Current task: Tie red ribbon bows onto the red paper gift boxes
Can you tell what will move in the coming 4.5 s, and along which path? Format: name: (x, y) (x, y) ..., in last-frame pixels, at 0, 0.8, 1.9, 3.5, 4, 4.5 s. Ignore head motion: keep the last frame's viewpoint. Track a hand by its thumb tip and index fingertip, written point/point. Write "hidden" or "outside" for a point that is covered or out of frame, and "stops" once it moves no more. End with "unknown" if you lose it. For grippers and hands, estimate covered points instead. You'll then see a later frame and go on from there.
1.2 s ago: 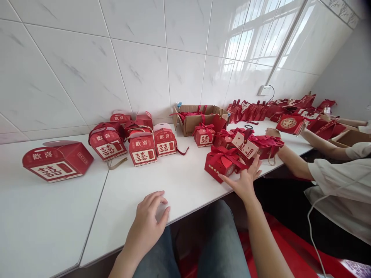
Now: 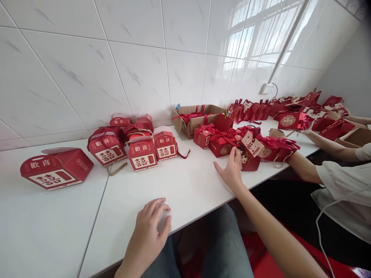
left hand: (168, 217)/(169, 213) (168, 218)/(169, 213) (192, 120)/(182, 114) unknown
right hand: (216, 160)/(234, 147) (245, 156)/(275, 153) (194, 142)/(197, 134) (194, 143)/(202, 137) (196, 146)/(200, 140) (197, 147)/(199, 142)

